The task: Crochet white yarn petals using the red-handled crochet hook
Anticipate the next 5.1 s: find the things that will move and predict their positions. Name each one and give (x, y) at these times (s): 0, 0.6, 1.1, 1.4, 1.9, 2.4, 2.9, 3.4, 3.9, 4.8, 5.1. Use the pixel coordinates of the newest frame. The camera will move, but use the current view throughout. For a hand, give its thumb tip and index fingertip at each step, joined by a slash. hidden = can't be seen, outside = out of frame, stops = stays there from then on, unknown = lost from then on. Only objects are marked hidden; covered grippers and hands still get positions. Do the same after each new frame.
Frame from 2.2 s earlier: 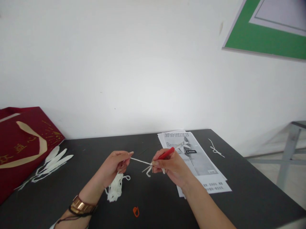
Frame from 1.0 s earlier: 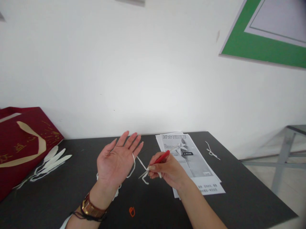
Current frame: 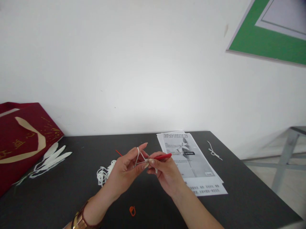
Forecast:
red-handled crochet hook: (161, 157) (160, 158) (158, 158) (155, 159) (155, 159) (156, 164) (155, 162) (156, 168) (154, 168) (152, 167) (152, 165)
white yarn with crocheted stitches: (146, 162) (144, 162) (137, 167) (137, 167) (137, 170) (144, 166) (144, 163) (143, 169) (140, 167) (139, 171) (139, 165)
left hand: (148, 162)/(147, 145) (146, 162)/(147, 144) (141, 168)/(145, 144) (139, 167)/(145, 142) (134, 172)/(140, 141) (142, 169)/(142, 141) (143, 166)/(145, 142) (138, 170)/(141, 140) (136, 166)/(142, 140) (135, 171)/(140, 139) (136, 165)/(137, 138)
right hand: (149, 160)/(151, 159) (147, 160)/(149, 158) (154, 152)/(150, 157) (152, 156)/(153, 157) (156, 156)/(152, 157) (150, 161)/(147, 162) (145, 164)/(146, 160) (145, 173)/(147, 168) (141, 172)/(144, 165) (147, 166)/(144, 165) (148, 162)/(142, 162)

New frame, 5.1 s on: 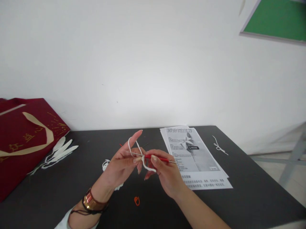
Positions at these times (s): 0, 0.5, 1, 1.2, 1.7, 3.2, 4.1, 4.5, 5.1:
red-handled crochet hook: (156, 158) (156, 155) (157, 162) (156, 163) (158, 165) (163, 154) (161, 156) (158, 157) (157, 157)
left hand: (140, 158)/(141, 132) (142, 157)/(140, 131) (140, 160)/(143, 131) (139, 161)/(145, 133) (141, 161)/(144, 132) (140, 162)/(142, 131) (138, 162)/(139, 130) (143, 159)/(140, 130) (148, 160)/(148, 136)
right hand: (152, 156)/(146, 155) (149, 155)/(141, 156) (147, 163)/(145, 159) (145, 165)/(143, 153) (144, 165)/(144, 151) (158, 151)/(158, 153) (159, 152)/(158, 156) (152, 157)/(151, 154) (148, 160)/(150, 156)

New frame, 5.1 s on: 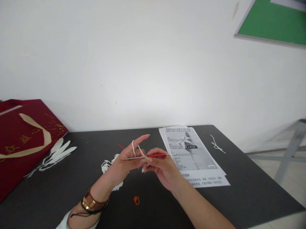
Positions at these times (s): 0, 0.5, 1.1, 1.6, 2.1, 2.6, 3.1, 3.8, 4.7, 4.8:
red-handled crochet hook: (156, 156) (161, 157) (164, 157) (164, 157) (166, 157) (165, 153) (163, 154) (157, 154) (160, 148) (161, 147)
white yarn with crocheted stitches: (145, 158) (152, 165) (155, 166) (155, 167) (157, 165) (154, 159) (152, 159) (145, 156) (144, 154) (145, 154)
left hand: (146, 159)/(147, 135) (127, 144)/(131, 140) (141, 140)/(152, 142) (118, 140)/(129, 130) (136, 140)/(149, 162) (153, 164)/(159, 139) (154, 159)/(155, 135) (148, 157)/(146, 131) (141, 159)/(140, 134) (141, 157)/(139, 135)
right hand: (147, 159)/(148, 156) (154, 164)/(155, 159) (156, 163)/(157, 160) (158, 164)/(158, 160) (159, 163)/(159, 159) (156, 159)/(159, 155) (155, 159)/(156, 156) (152, 155)/(153, 153) (163, 144)/(161, 144) (164, 144)/(164, 144)

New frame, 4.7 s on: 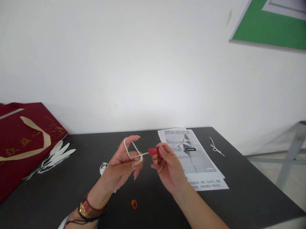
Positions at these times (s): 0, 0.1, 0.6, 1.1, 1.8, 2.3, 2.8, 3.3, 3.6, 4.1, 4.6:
red-handled crochet hook: (157, 151) (158, 150) (161, 162) (157, 156) (165, 159) (171, 160) (174, 169) (167, 175) (161, 183) (152, 181) (164, 180)
white yarn with crocheted stitches: (141, 157) (142, 157) (141, 152) (136, 160) (138, 174) (136, 174) (135, 172) (134, 165) (134, 159) (139, 155) (137, 156)
left hand: (138, 162)/(137, 137) (138, 160)/(136, 138) (138, 153)/(135, 135) (133, 159)/(142, 137) (131, 175)/(144, 148) (129, 174)/(144, 148) (130, 170)/(145, 146) (129, 166)/(140, 139) (130, 159)/(138, 134) (135, 157)/(131, 133) (130, 156)/(131, 133)
right hand: (159, 147)/(158, 147) (161, 147)/(161, 146) (159, 166)/(158, 159) (157, 156)/(155, 154) (171, 152)/(168, 156) (176, 156)/(172, 159) (178, 168)/(171, 169) (168, 174)/(161, 174) (157, 185)/(151, 179) (150, 185)/(143, 186) (161, 180)/(154, 176)

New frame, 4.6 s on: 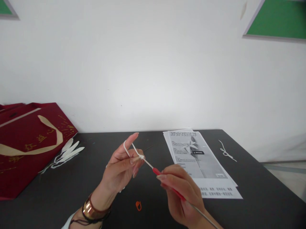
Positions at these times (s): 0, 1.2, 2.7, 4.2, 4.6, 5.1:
red-handled crochet hook: (169, 184) (167, 156) (175, 159) (175, 157) (167, 153) (166, 155)
white yarn with crocheted stitches: (142, 157) (147, 159) (139, 161) (141, 170) (145, 161) (144, 159)
left hand: (135, 157)/(136, 134) (144, 159)/(144, 136) (134, 161)/(146, 138) (136, 169)/(148, 148) (147, 165)/(150, 144) (144, 162)/(148, 142)
right hand: (166, 184)/(159, 179) (169, 153)/(165, 153) (175, 160)/(172, 158) (178, 153)/(177, 154) (168, 150)/(166, 150) (167, 151)/(165, 154)

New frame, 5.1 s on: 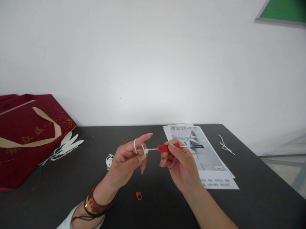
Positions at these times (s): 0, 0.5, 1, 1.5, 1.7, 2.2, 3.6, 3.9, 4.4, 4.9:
white yarn with crocheted stitches: (145, 151) (146, 157) (142, 152) (140, 152) (140, 152) (141, 152) (137, 158) (138, 160) (141, 156) (146, 151)
left hand: (146, 154)/(150, 134) (146, 159)/(154, 139) (143, 153)/(147, 130) (140, 153)/(146, 129) (140, 155)/(146, 133) (142, 156)/(147, 130) (135, 157)/(147, 129) (133, 159)/(147, 131) (144, 159)/(145, 130) (149, 155)/(151, 133)
right hand: (169, 144)/(167, 146) (166, 145)/(165, 148) (166, 144)/(165, 147) (169, 143)/(166, 145) (168, 143)/(166, 145) (167, 144)/(165, 146) (174, 147)/(172, 150) (174, 147)/(173, 148) (168, 143)/(166, 145) (166, 143)/(163, 146)

